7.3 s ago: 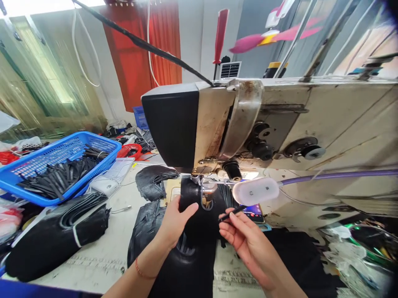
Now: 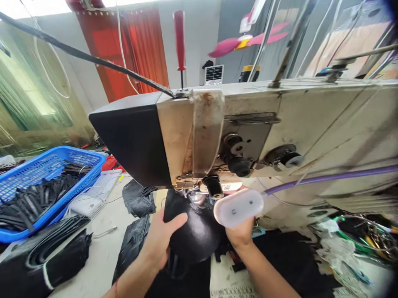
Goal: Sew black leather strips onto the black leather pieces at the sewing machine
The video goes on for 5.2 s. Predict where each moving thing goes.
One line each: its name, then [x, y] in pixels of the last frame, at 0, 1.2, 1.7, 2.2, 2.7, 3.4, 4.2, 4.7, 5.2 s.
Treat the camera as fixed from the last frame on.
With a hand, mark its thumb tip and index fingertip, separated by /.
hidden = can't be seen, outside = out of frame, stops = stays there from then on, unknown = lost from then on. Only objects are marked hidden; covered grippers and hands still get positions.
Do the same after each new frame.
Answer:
black leather shoe upper: [194, 230] [191, 222] [189, 223] [186, 219] [179, 211] [179, 212] [187, 216] stops
left hand: [188, 214]/[185, 206] [193, 232]/[185, 220] [185, 225]/[179, 206] [180, 214]/[178, 198] [196, 241]/[202, 240] [184, 215]/[183, 212] [176, 221]/[168, 219] [176, 222]/[173, 220] [192, 221]/[185, 205]
right hand: [225, 202]/[223, 188] [207, 214]/[216, 219] [204, 212]/[213, 222] [195, 211]/[200, 220] [193, 215]/[192, 216] [192, 217]/[192, 223] [264, 245]/[254, 242] [263, 245]/[257, 246] [220, 223]/[206, 217]

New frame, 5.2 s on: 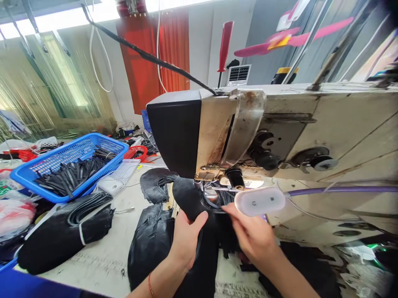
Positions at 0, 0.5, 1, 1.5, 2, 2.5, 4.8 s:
black leather shoe upper: [202, 207] [204, 212] [206, 217] [206, 216] [206, 215] [204, 216] [198, 201]
black leather strip: [218, 210] [212, 202] [212, 203] [211, 199] [211, 199] [222, 197] [220, 189]
left hand: [207, 211]/[200, 196] [205, 207]/[198, 197] [206, 205]/[199, 195] [206, 205]/[199, 193] [208, 204]/[202, 194] [208, 204]/[203, 194] [204, 185]/[203, 178]
right hand: [234, 216]/[221, 209] [221, 206]/[216, 203] [221, 206]/[215, 205] [219, 204]/[211, 204] [218, 205]/[211, 203] [217, 213]/[214, 213] unknown

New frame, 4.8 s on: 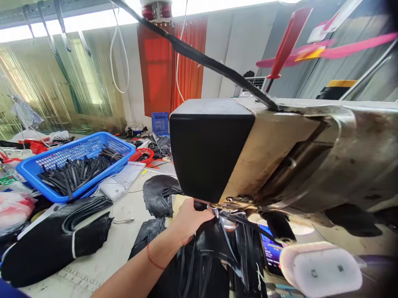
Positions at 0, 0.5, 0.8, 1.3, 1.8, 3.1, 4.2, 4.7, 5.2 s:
black leather shoe upper: [211, 232] [211, 234] [207, 235] [213, 242] [210, 240] [207, 227] hidden hidden [162, 189]
black leather strip: [244, 222] [244, 222] [244, 222] [230, 253] [229, 248] [219, 228] hidden hidden hidden
black leather shoe upper: hidden hidden hidden hidden hidden hidden outside outside [177, 293]
left hand: [221, 212]/[218, 201] [217, 216]/[218, 205] [216, 215]/[215, 209] [221, 228]/[215, 208] [222, 229]/[216, 210] [218, 223]/[214, 208] unknown

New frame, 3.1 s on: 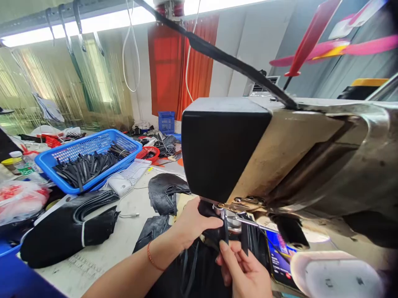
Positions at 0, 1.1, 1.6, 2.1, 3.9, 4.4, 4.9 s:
black leather shoe upper: [213, 228] hidden hidden [167, 187] hidden hidden hidden
black leather shoe upper: hidden outside outside [180, 289] [209, 264] [212, 256] [214, 261]
right hand: [221, 240]/[222, 256] [233, 257]/[228, 258] [220, 289]/[214, 296] outside unknown

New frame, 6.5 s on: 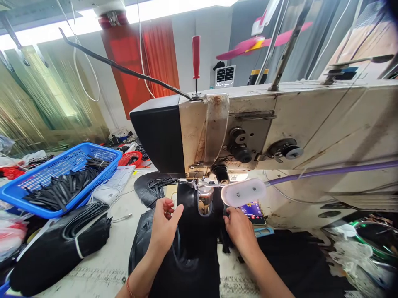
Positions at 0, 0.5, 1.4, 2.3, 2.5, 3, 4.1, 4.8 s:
black leather shoe upper: [200, 223] [200, 223] [200, 223] [196, 231] [196, 234] [196, 234] [197, 232] [198, 219]
black leather strip: [225, 214] [217, 217] [211, 216] [213, 201] [215, 201] [215, 201] [208, 206] [213, 195]
left hand: [180, 204]/[173, 203] [206, 238]/[213, 230] [186, 221]/[183, 219] [198, 208]/[197, 203] [199, 210]/[197, 204] [201, 213]/[200, 206] [200, 213]/[200, 205] [200, 206]/[201, 200]
right hand: [228, 216]/[224, 214] [216, 230]/[217, 231] [207, 218]/[208, 223] [205, 205]/[208, 207] [203, 207]/[208, 212] [201, 208]/[207, 214] [205, 203]/[205, 215] [209, 203]/[210, 204]

